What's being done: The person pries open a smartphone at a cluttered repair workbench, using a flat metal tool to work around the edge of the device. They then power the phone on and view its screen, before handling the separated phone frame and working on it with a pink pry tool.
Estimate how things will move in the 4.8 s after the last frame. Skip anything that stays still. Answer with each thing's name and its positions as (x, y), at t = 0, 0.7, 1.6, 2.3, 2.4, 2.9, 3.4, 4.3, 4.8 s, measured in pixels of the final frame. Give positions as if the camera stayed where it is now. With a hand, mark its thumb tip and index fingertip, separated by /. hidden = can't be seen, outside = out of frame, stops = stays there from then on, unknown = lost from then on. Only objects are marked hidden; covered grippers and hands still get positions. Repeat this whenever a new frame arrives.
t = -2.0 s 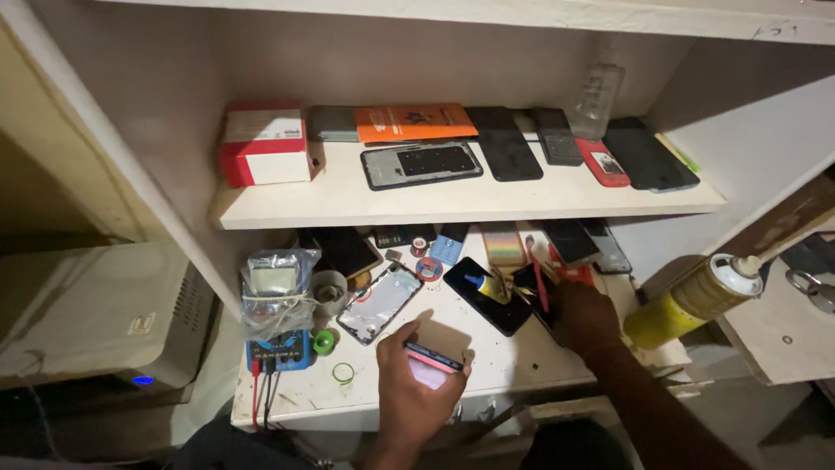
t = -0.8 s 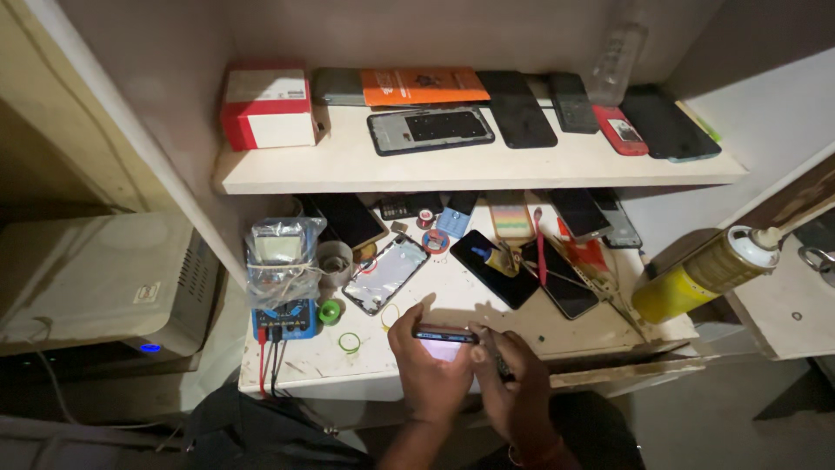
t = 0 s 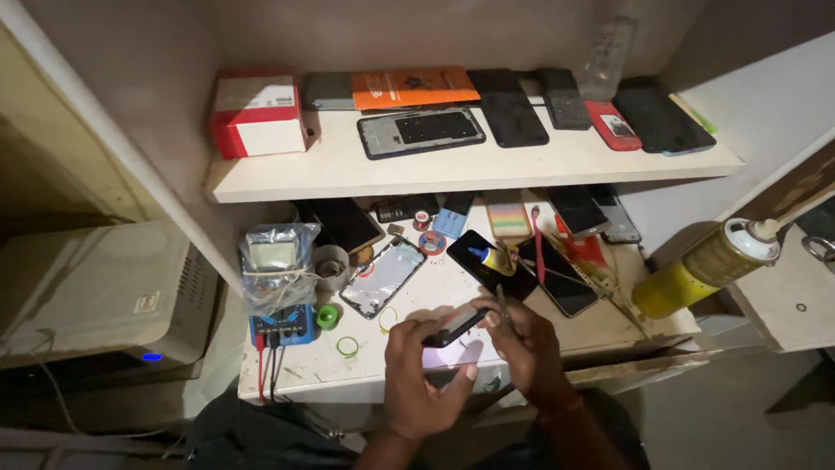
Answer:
black smartphone with red back cover: (455, 328) (446, 328) (445, 347) (439, 344) (441, 345) (443, 347) stops
flat metal tweezers with perforated handle: (501, 305) (496, 302) (515, 366) (514, 372) (518, 373) (528, 362) (528, 353) (519, 364) (533, 384)
left hand: (469, 365)/(438, 320) (461, 369)/(459, 294) (462, 377)/(452, 320) stops
right hand: (491, 316)/(477, 304) (486, 316)/(471, 304) (533, 340)/(507, 350) (489, 375)/(495, 353) (487, 374)/(496, 352) (513, 356)/(520, 344) (507, 358)/(516, 339) (492, 372)/(499, 357) (488, 378)/(505, 353)

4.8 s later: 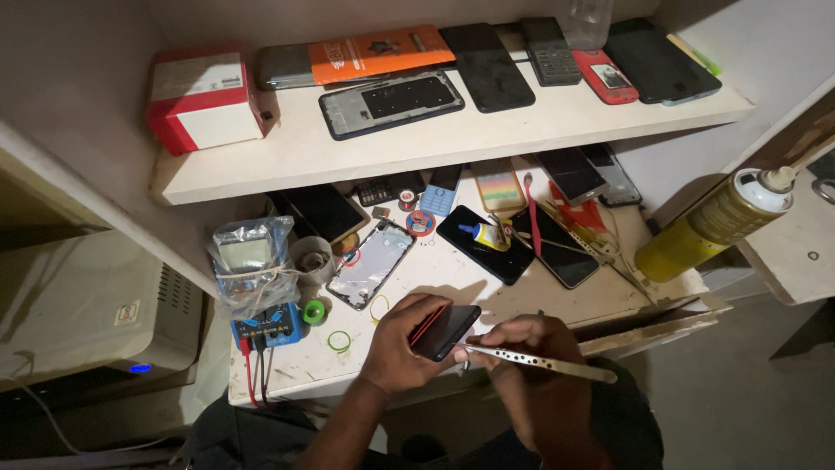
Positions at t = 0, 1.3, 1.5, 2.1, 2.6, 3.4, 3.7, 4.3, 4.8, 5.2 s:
flat metal tweezers with perforated handle: (535, 362) (516, 342) (506, 328) (503, 329) (518, 334) (544, 334) (529, 334) (510, 360) (515, 343) (515, 333)
right hand: (488, 359)/(504, 332) (472, 351)/(495, 305) (479, 346)/(497, 303) (483, 344)/(490, 321) (482, 350)/(485, 336) (498, 350)/(508, 330) (487, 350)/(496, 330) (475, 356)/(482, 344) (484, 355)/(488, 335) (480, 349)/(484, 332)

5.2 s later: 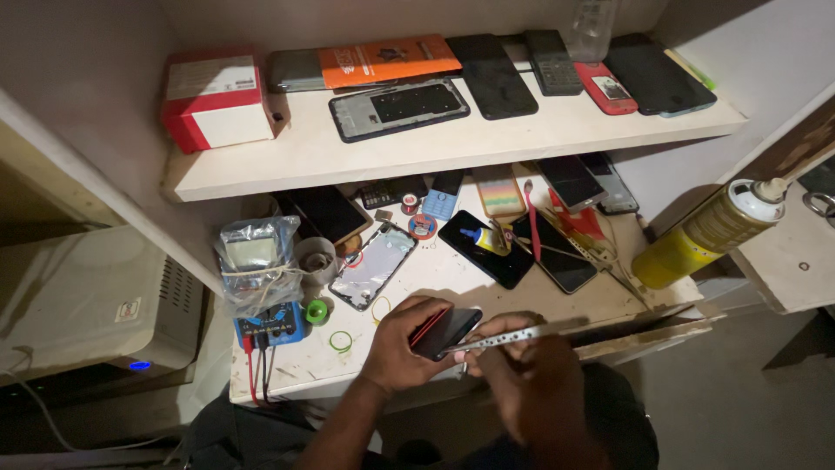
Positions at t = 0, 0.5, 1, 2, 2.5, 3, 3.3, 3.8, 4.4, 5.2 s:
flat metal tweezers with perforated handle: (514, 337) (524, 346) (554, 326) (517, 348) (523, 360) (507, 370) (514, 362) (514, 339) (532, 362) (517, 365)
right hand: (480, 351)/(484, 336) (487, 358)/(487, 339) (525, 339)/(526, 329) (475, 350)/(487, 338) (474, 357)/(484, 341) (467, 361)/(470, 351) (486, 362)/(479, 349) (482, 352)/(484, 334) (491, 368)/(494, 355) (475, 364)/(472, 354)

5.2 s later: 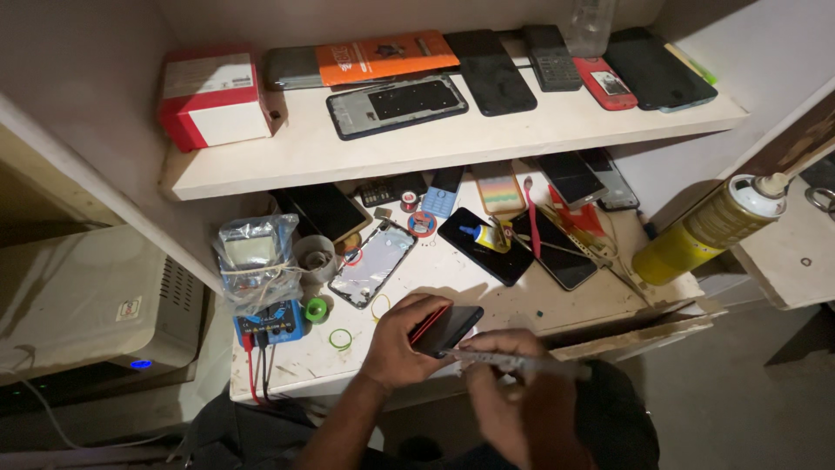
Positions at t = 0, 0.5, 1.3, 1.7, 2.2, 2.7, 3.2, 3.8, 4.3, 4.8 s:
flat metal tweezers with perforated handle: (517, 362) (514, 359) (510, 352) (518, 353) (557, 342) (519, 340) (527, 346) (553, 336) (534, 332) (530, 318)
left hand: (460, 357)/(449, 300) (458, 356)/(449, 301) (459, 355)/(450, 302) (460, 356)/(452, 301) (466, 354)/(450, 303) (461, 351)/(449, 303) (461, 356)/(450, 306) (465, 353)/(449, 305) (457, 343)/(442, 304) (455, 341)/(443, 305)
right hand: (475, 361)/(472, 351) (477, 359)/(478, 342) (477, 360)/(472, 351) (481, 362)/(483, 342) (523, 349)/(529, 338) (483, 354)/(485, 337) (476, 356)/(474, 339) (515, 349)/(523, 327) (510, 332)/(497, 322) (539, 304)/(519, 308)

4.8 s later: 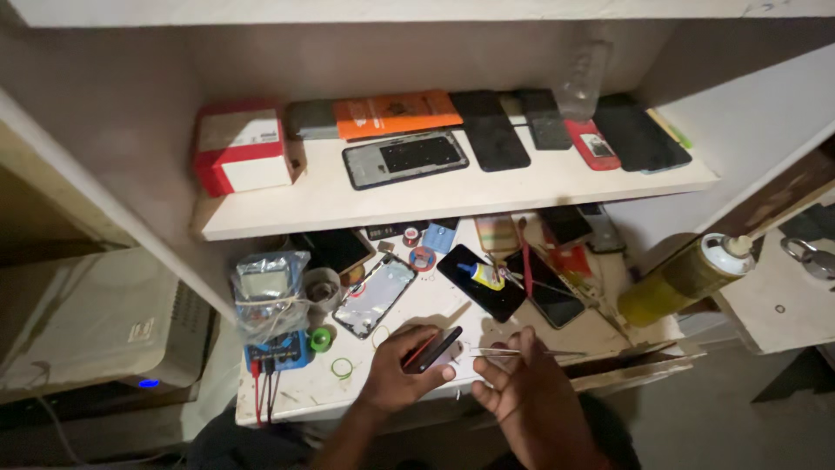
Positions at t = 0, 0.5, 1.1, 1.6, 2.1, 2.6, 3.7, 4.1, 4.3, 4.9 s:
flat metal tweezers with perforated handle: (522, 352) (521, 358) (512, 356) (514, 357) (509, 355) (500, 366) (493, 379) (496, 363) (490, 380) (514, 377)
right hand: (531, 340)/(512, 342) (504, 360)/(510, 346) (482, 369)/(497, 342) (475, 367)/(480, 351) (470, 372)/(482, 355) (461, 375)/(468, 362) (457, 381)/(461, 364) (458, 377)/(464, 371) (459, 386)/(466, 377) (478, 389)/(482, 375)

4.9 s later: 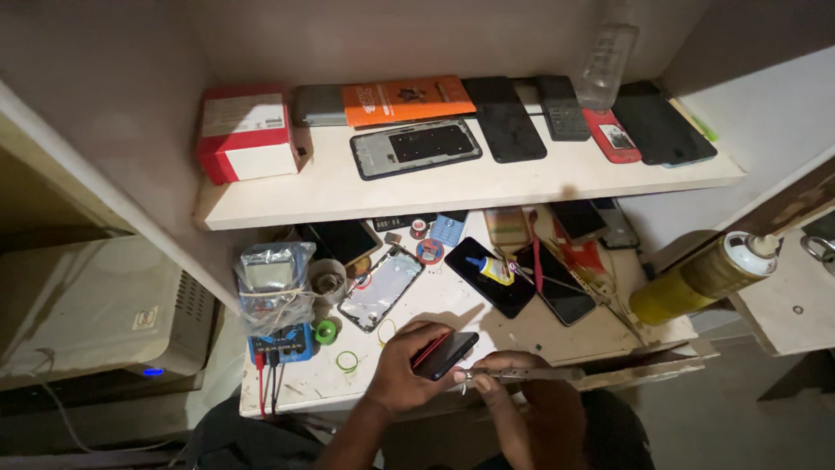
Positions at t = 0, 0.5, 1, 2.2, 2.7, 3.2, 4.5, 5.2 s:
flat metal tweezers with perforated handle: (522, 373) (513, 374) (507, 365) (516, 366) (512, 367) (504, 378) (531, 355) (513, 364)
right hand: (485, 385)/(489, 371) (472, 381)/(476, 368) (471, 378)/(474, 365) (475, 376)/(481, 362) (472, 371)/(474, 362) (466, 373)/(470, 363) (495, 368)/(495, 357) (474, 370)/(473, 362)

